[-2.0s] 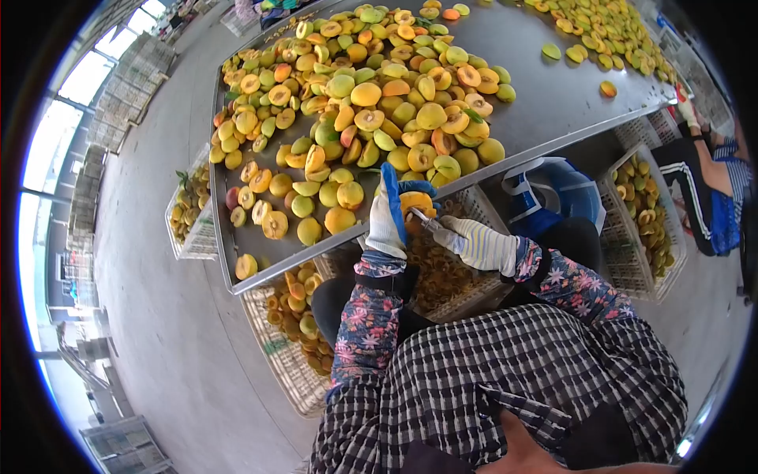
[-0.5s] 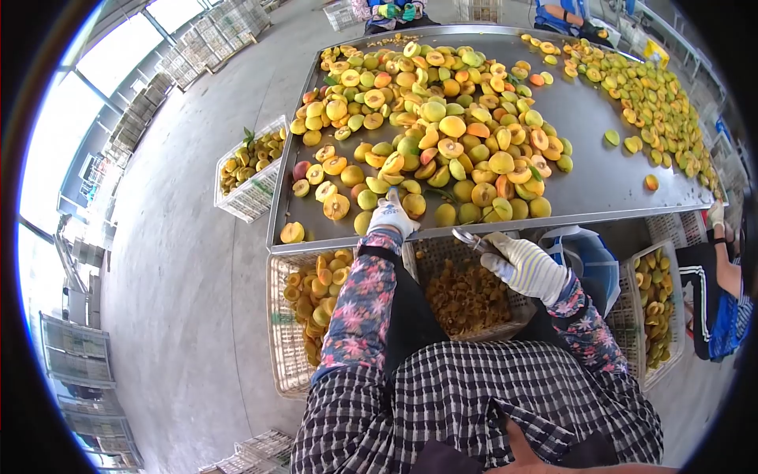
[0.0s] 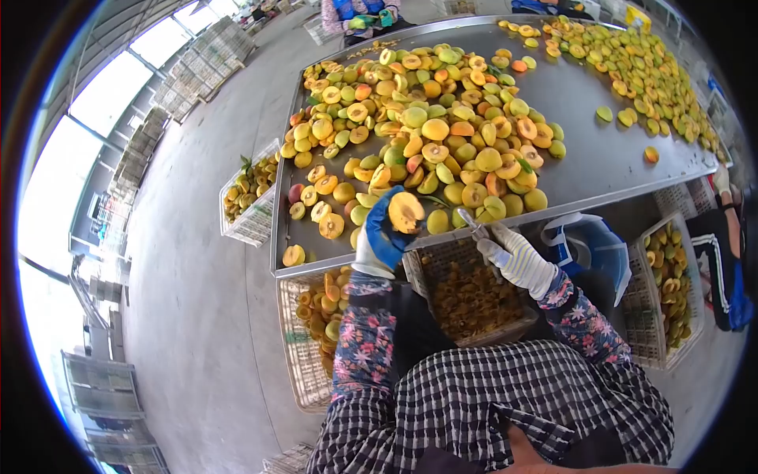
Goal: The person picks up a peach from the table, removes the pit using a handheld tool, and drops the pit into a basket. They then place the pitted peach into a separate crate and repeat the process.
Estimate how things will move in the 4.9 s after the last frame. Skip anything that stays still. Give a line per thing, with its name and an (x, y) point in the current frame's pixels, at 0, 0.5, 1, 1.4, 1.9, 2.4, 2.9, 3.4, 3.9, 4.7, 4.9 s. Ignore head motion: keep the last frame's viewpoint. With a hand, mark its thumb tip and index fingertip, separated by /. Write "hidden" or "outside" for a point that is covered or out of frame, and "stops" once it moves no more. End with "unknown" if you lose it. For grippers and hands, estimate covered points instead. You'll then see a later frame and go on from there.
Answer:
metal pitting tool: (473, 224) (469, 236) (465, 237) (459, 251) (478, 255) (506, 245) (483, 248) (466, 248) (465, 242) (463, 259) (460, 256)
yellow peach half: (405, 212) (455, 221) (456, 220) (459, 234) (472, 240) (444, 243) hidden hidden hidden hidden hidden
yellow peach half: (358, 238) (358, 238) (358, 238) (358, 238) (358, 238) (358, 238) (358, 238) (361, 217) (447, 229) (450, 241) (451, 241)
left hand: (381, 201)/(397, 190) (427, 203)/(456, 201) (400, 205)/(451, 198) (419, 200)/(464, 222) (438, 199)/(470, 216) (443, 240)/(442, 215) (343, 239)/(327, 235) (349, 214)/(360, 198) (412, 203)/(445, 204) (439, 211)/(454, 217) (430, 205)/(457, 221)
right hand: (479, 246)/(473, 240) (476, 248)/(475, 244) (470, 254)/(471, 250) (468, 261)/(464, 277) (485, 265)/(485, 281) (511, 263)/(510, 265) (491, 266)/(492, 266) (474, 269)/(474, 264) (472, 257)/(473, 248) (464, 271)/(466, 262) (465, 268)/(461, 281)

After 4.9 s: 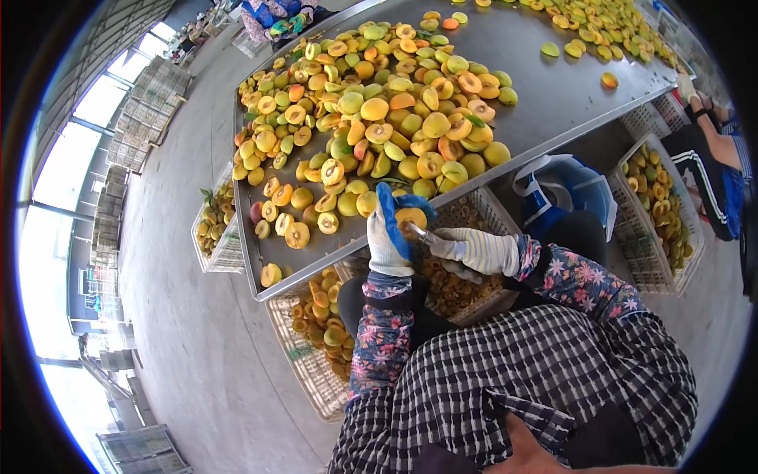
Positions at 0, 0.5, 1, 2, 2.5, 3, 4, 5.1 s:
metal pitting tool: (423, 235) (426, 230) (457, 254) (422, 245) (434, 176) (432, 189) (431, 233) (432, 239)
small greenish peach half: (328, 223) (328, 223) (328, 223) (381, 209) (422, 199) (415, 214) (411, 225) (420, 227)
left hand: (378, 190)/(412, 199) (395, 182)/(421, 194) (375, 187)/(412, 190) (337, 222)/(318, 213) (427, 214)/(423, 179) (379, 198)/(403, 189) (372, 205)/(404, 206) (389, 192)/(419, 208)
right hand: (431, 247)/(433, 260) (436, 242)/(443, 257) (469, 272)/(471, 257) (441, 262)/(452, 244) (436, 196)/(424, 178) (440, 214)/(438, 195) (437, 250)/(438, 233) (437, 250)/(434, 240)

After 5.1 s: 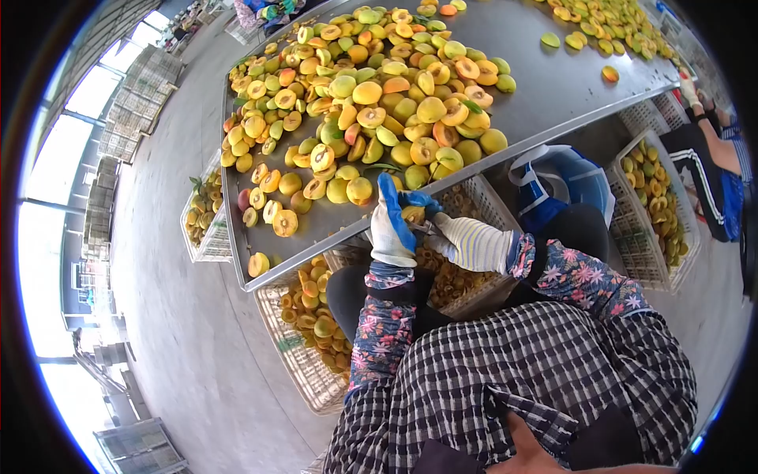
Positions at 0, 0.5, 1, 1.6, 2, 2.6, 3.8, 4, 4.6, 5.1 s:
metal pitting tool: (426, 229) (424, 225) (482, 244) (464, 222) (435, 182) (420, 200) (426, 223) (425, 209) (424, 220) (492, 252)
yellow peach half: (359, 191) (359, 191) (359, 191) (360, 186) (362, 181) (402, 190) (418, 208) (413, 198) (418, 204) hidden
left hand: (381, 178)/(413, 196) (377, 175)/(404, 199) (295, 242)/(288, 244) (373, 192)/(357, 171) (319, 169)/(358, 152) (402, 182)/(390, 169) (419, 188)/(420, 181) (365, 176)/(411, 168) (383, 168)/(410, 181) (293, 258)/(285, 258)
right hand: (431, 240)/(428, 229) (435, 228)/(437, 254) (500, 257)/(477, 232) (487, 234)/(468, 212) (446, 207)/(446, 185) (432, 224)/(433, 199) (429, 235)/(425, 231) (428, 229)/(432, 234) (431, 227)/(433, 249) (506, 267)/(501, 246)

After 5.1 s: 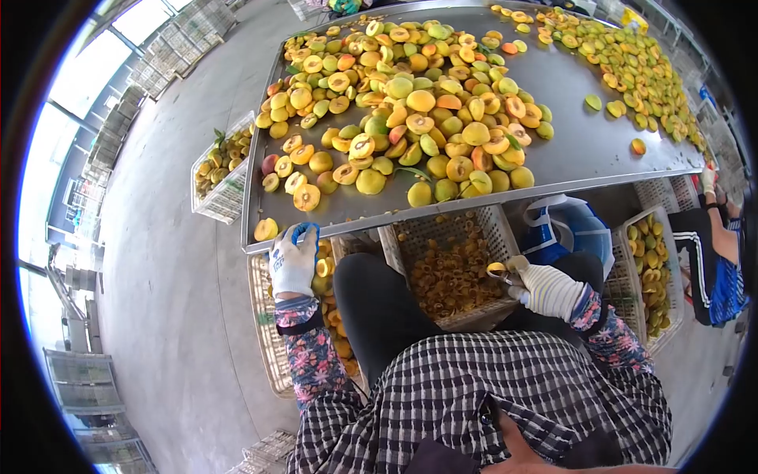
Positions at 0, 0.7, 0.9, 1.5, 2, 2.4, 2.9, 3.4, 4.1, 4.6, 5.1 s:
metal pitting tool: (503, 274) (486, 250) (487, 243) (480, 217) (484, 205) (477, 194) (464, 207) (454, 206) (453, 210) (449, 216) (445, 220)
yellow peach half: (361, 146) (372, 154) (373, 158) (427, 192) (441, 200) (454, 206) (438, 196) (441, 199) (441, 202) stops
left hand: (313, 230)/(304, 228) (388, 188)/(367, 158) (382, 165)/(357, 155) (396, 171)/(427, 164) (412, 178)/(442, 171) (443, 188)/(457, 177) (414, 175)/(435, 168) (439, 188)/(439, 173) (424, 181)/(437, 174) (441, 192)/(441, 183) (444, 201)/(441, 174)
right hand: (513, 290)/(512, 271) (500, 269)/(490, 244) (502, 262)/(490, 228) (486, 240)/(487, 193) (486, 225)/(487, 200) (474, 213)/(480, 199) (461, 230)/(467, 213) (455, 230)/(462, 208) (454, 227)/(448, 212) (453, 233)/(452, 222) (444, 233)/(441, 239)

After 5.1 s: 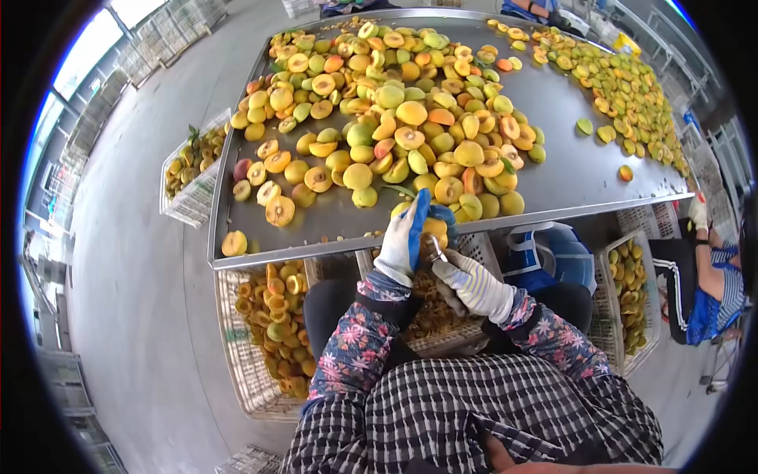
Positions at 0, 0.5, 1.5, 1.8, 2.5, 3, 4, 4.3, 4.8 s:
metal pitting tool: (437, 250) (451, 255) (469, 283) (454, 283) (498, 192) (460, 217) (447, 246) (443, 246) (453, 249)
yellow peach half: (434, 233) (450, 238) hidden hidden hidden hidden hidden hidden hidden
yellow peach half: (280, 211) (280, 211) (279, 212) (292, 209) (464, 208) (434, 212) (437, 229) stops
left hand: (436, 228)/(434, 198) (445, 202)/(456, 217) (272, 212)/(252, 207) (299, 210)/(280, 197) (450, 196)/(466, 183) (412, 185)/(438, 180) (460, 222)/(451, 213) (453, 219)/(451, 211) (427, 198)/(448, 207)
right hand: (436, 266)/(431, 270) (452, 264)/(448, 282) (483, 297)/(474, 269) (466, 302)/(462, 271) (484, 213)/(483, 186) (466, 239)/(477, 227) (452, 264)/(456, 247) (442, 267)/(442, 245) (447, 262)/(440, 247)

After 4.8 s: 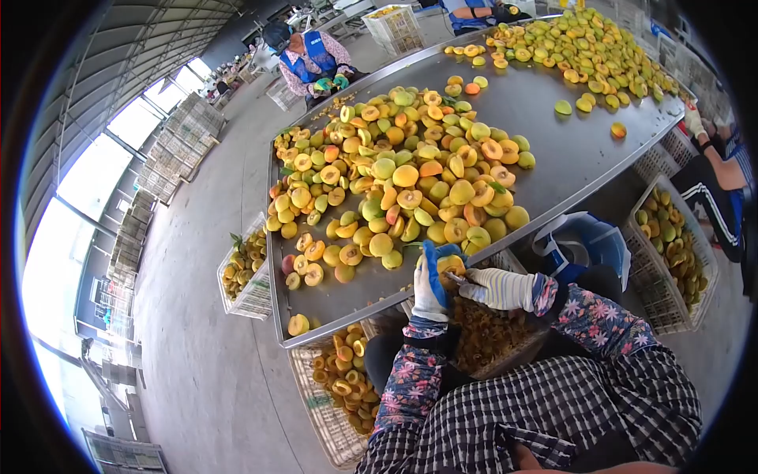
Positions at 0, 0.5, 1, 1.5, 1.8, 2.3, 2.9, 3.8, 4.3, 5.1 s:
metal pitting tool: (459, 280) (462, 281) (490, 294) (511, 315) (480, 297) (455, 279) (459, 278) (449, 219) (447, 240) (440, 251)
yellow peach half: (450, 270) (461, 268) (466, 274) hidden hidden hidden hidden hidden hidden hidden
yellow peach half: hidden hidden hidden hidden hidden hidden (406, 164) (432, 219) (435, 224) (430, 238)
red-skinned peach half: (289, 263) (289, 263) (289, 263) (289, 263) (289, 263) (314, 238) (358, 197) stops
left hand: (427, 247)/(448, 247) (443, 244)/(460, 247) (444, 243)/(464, 241) (317, 343)/(313, 339) (294, 267)/(280, 272) (338, 207)/(330, 214) (408, 171)/(397, 148) (409, 205)/(432, 197) (424, 214)/(432, 207) (411, 213)/(430, 220)
right hand: (455, 292)/(450, 282) (468, 283)/(467, 308) (503, 292)/(495, 319) (521, 320)/(506, 307) (492, 309)/(476, 286) (462, 292)/(448, 268) (466, 294)/(455, 266) (459, 238)/(461, 218) (454, 250)/(460, 236) (448, 264)/(450, 254)

